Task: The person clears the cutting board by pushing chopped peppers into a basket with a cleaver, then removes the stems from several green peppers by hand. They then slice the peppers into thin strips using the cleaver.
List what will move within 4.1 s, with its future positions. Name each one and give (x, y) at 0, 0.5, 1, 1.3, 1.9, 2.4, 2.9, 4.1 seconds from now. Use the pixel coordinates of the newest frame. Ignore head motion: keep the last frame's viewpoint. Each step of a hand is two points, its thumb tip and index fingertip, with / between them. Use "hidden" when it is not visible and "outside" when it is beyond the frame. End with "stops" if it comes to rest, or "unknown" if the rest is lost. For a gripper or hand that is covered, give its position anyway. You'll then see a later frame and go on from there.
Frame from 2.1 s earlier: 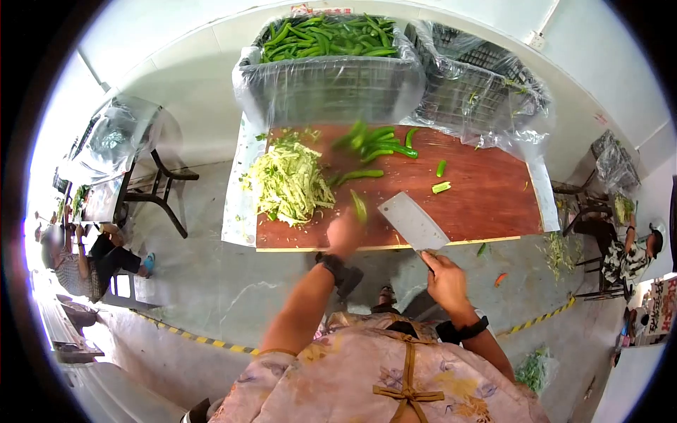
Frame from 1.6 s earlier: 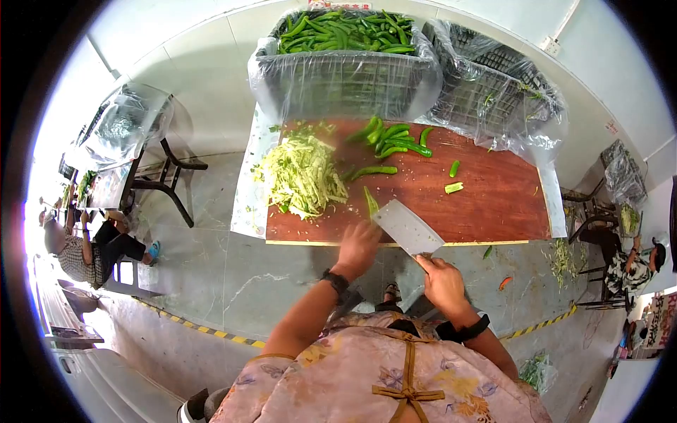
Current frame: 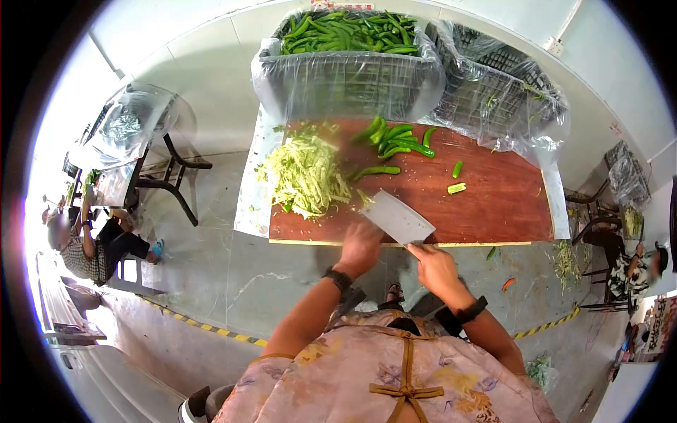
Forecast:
steel cleaver: (399, 219) (386, 205) (394, 192) (416, 196) (441, 222) (407, 228) (404, 212) (458, 226)
slender green pepper piece: (365, 200) (347, 199) (373, 209) (373, 212) (376, 209) (364, 219) (367, 220) (448, 176)
long green pepper piece: (378, 170) (378, 170) (378, 170) (378, 170) (378, 170) (378, 170) (378, 170) (390, 178)
left hand: (377, 242)/(381, 231) (377, 241)/(381, 231) (377, 241)/(382, 230) (368, 223)/(372, 214) (377, 218)/(369, 208) (363, 234)/(358, 218) (362, 236)/(361, 230) (367, 189)/(366, 181)
right hand: (419, 258)/(409, 242) (410, 241)/(398, 226) (423, 230)/(409, 214) (439, 238)/(430, 220) (459, 266)/(453, 248) (430, 268)/(421, 250) (424, 251)/(416, 234) (470, 273)/(468, 254)

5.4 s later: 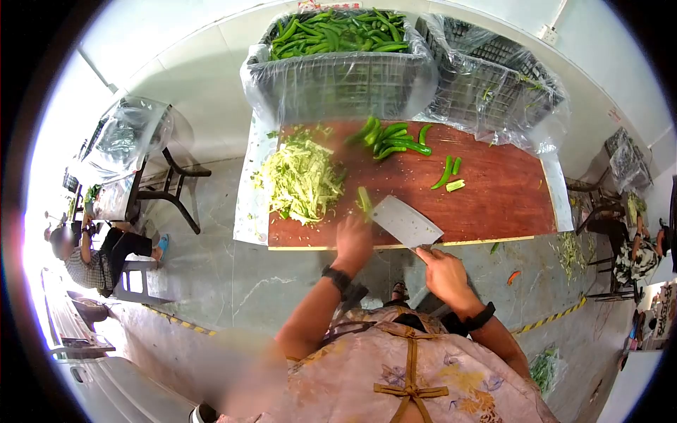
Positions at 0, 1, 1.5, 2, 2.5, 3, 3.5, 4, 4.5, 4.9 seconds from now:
steel cleaver: (407, 223) (396, 216) (400, 220) (391, 210) (395, 214) (390, 214) (387, 193) (387, 212) (370, 198) (410, 208)
long green pepper piece: (365, 203) (354, 204) (359, 206) (356, 207) (355, 206) (356, 206) (359, 209) (353, 203) (362, 218) (369, 228)
left hand: (366, 229)/(368, 222) (366, 228)/(366, 221) (365, 234)/(370, 227) (367, 232)/(372, 224) (368, 232)/(371, 226) (364, 234)/(370, 228) (364, 234)/(368, 229) (367, 238)/(372, 231) (366, 235)/(370, 227) (359, 208)/(366, 194)
right hand: (431, 265)/(420, 249) (416, 255)/(405, 237) (424, 260)/(414, 243) (415, 251)/(405, 234) (419, 255)/(409, 237) (415, 251)/(403, 235) (409, 230)/(398, 213) (412, 248)/(401, 233) (397, 232)/(385, 216) (435, 250)/(427, 233)

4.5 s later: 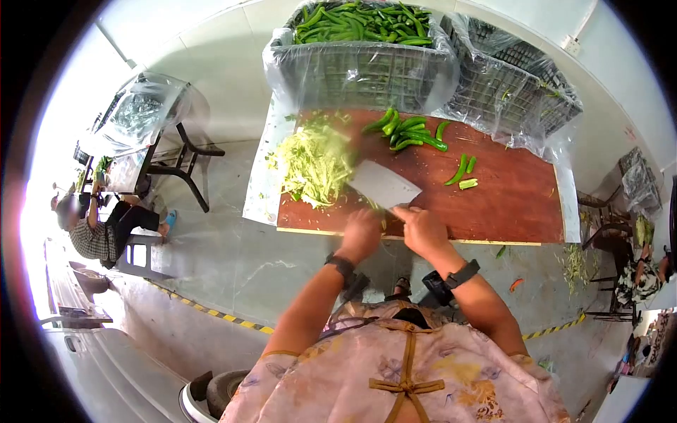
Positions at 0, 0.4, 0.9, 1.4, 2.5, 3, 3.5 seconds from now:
steel cleaver: (384, 186) (423, 201) (420, 209) (410, 217) (406, 214) (403, 213) (393, 209)
long green pepper piece: (373, 206) (380, 217) (370, 191) (370, 196) (367, 197) (365, 196) (360, 191)
left hand: (376, 224)/(381, 216) (372, 196)/(379, 183) (367, 202)/(361, 201) (372, 229)/(379, 219) (374, 231)/(381, 220) stops
right hand: (407, 222)/(397, 206) (443, 244)/(437, 226) (441, 252)/(434, 233) (429, 262)/(423, 243) (425, 260)/(418, 239) (423, 256)/(414, 239) (412, 248)/(403, 231)

